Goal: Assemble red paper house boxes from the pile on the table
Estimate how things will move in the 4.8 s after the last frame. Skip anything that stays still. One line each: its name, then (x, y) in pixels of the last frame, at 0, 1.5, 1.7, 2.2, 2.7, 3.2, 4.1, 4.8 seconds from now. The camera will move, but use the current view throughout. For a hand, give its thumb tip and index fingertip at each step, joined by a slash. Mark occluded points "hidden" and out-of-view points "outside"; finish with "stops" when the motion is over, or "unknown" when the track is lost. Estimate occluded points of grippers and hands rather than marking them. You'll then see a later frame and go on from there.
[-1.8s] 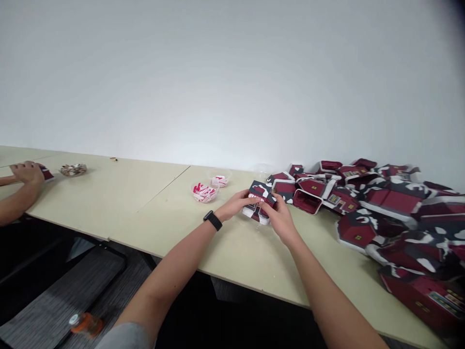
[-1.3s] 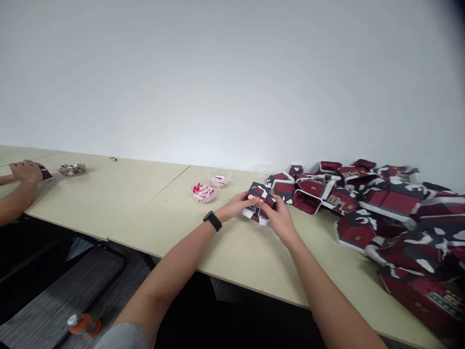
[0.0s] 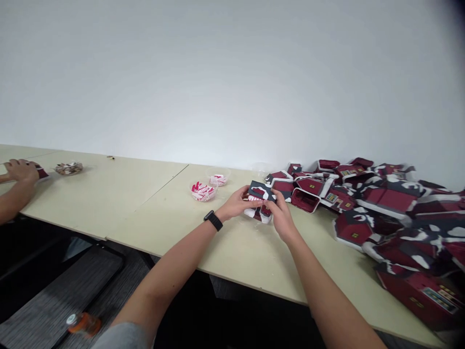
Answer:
left hand: (265, 203)/(261, 191) (258, 197)/(263, 184) (258, 198)/(265, 185) (261, 202)/(265, 184) (263, 206)/(258, 180) (263, 207)/(259, 184) (259, 194)/(261, 194) (260, 200)/(259, 197)
right hand: (264, 200)/(267, 191) (261, 196)/(275, 186) (261, 197)/(275, 186) (262, 196)/(277, 188) (263, 196)/(279, 189) (262, 197)/(279, 188) (262, 195)/(274, 187) (259, 198)/(273, 189)

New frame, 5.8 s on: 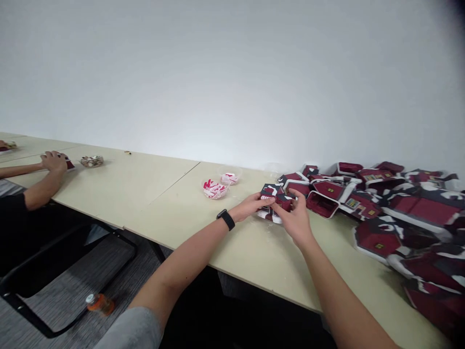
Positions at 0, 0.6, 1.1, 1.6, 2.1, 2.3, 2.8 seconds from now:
red paper house with dark snowy roof: (275, 203) (280, 199) (282, 199) (285, 202) (288, 202) (289, 202) (299, 199)
left hand: (276, 199)/(278, 200) (274, 196)/(277, 195) (278, 206)/(280, 195) (271, 198)/(269, 197) (273, 202)/(271, 195) (272, 201)/(270, 192) (281, 201)/(285, 191)
right hand: (271, 202)/(288, 190) (280, 192)/(292, 192) (283, 191)/(294, 192) (290, 192)/(287, 193) (294, 193)/(291, 194) (294, 193)/(289, 194) (304, 195)/(295, 192)

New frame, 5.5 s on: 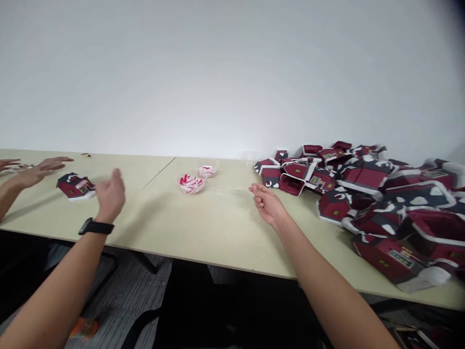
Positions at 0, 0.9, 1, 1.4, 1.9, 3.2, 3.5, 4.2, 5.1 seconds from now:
red paper house with dark snowy roof: (336, 206) (336, 206) (336, 206) (336, 206) (336, 206) (336, 206) (336, 206) (335, 203) (289, 212)
left hand: (118, 170)/(117, 187) (259, 196)/(267, 182) (251, 185)/(255, 168) (247, 180)/(250, 166) (235, 173)/(240, 168) unknown
right hand: (248, 190)/(254, 187) (274, 173)/(256, 174) (273, 174)/(258, 173) (270, 174)/(257, 175) (268, 171)/(261, 177) unknown

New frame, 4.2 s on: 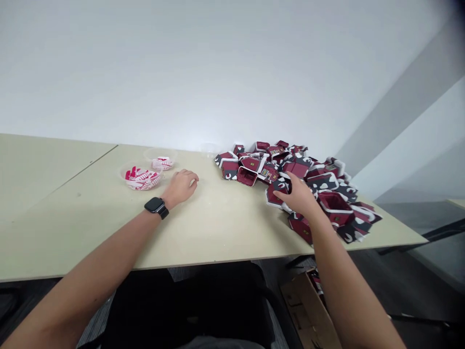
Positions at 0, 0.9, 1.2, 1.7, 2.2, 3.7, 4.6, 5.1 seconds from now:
red paper house with dark snowy roof: (278, 192) (246, 203) (233, 199) (209, 184) (210, 183) (204, 185) (206, 182) (207, 182)
small red and white awning strip: hidden hidden hidden hidden (158, 161) (203, 179) stops
right hand: (276, 190)/(286, 174) (246, 196)/(248, 185) (234, 198)/(233, 183) (210, 186)/(212, 164) (208, 186)/(215, 168) (206, 173)/(204, 180) (205, 177)/(205, 171) (206, 179)/(204, 170)

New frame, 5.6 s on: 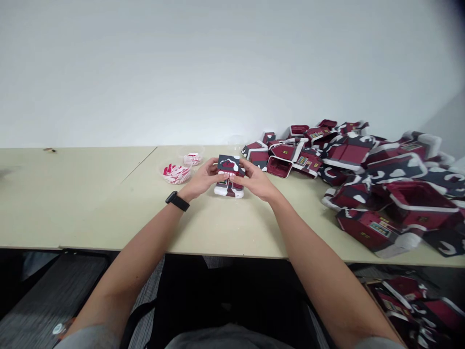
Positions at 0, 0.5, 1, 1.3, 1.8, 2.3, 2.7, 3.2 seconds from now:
red paper house with dark snowy roof: (230, 176) (231, 178) (229, 178) (228, 180) (227, 180) (220, 186) (204, 194) (85, 187)
small red and white awning strip: (227, 174) (228, 177) (227, 180) (226, 182) (225, 181) (220, 187) (204, 195) hidden
left hand: (230, 176)/(228, 162) (231, 179)/(227, 163) (231, 181)/(226, 164) (229, 184)/(226, 167) (228, 184)/(225, 169) (224, 190)/(216, 173) (209, 196)/(199, 182) (99, 183)/(71, 186)
right hand: (229, 177)/(229, 162) (230, 179)/(229, 164) (229, 181)/(228, 166) (227, 185)/(228, 168) (225, 184)/(226, 167) (234, 167)/(237, 161) (235, 174)/(238, 164) (230, 171)/(234, 168)

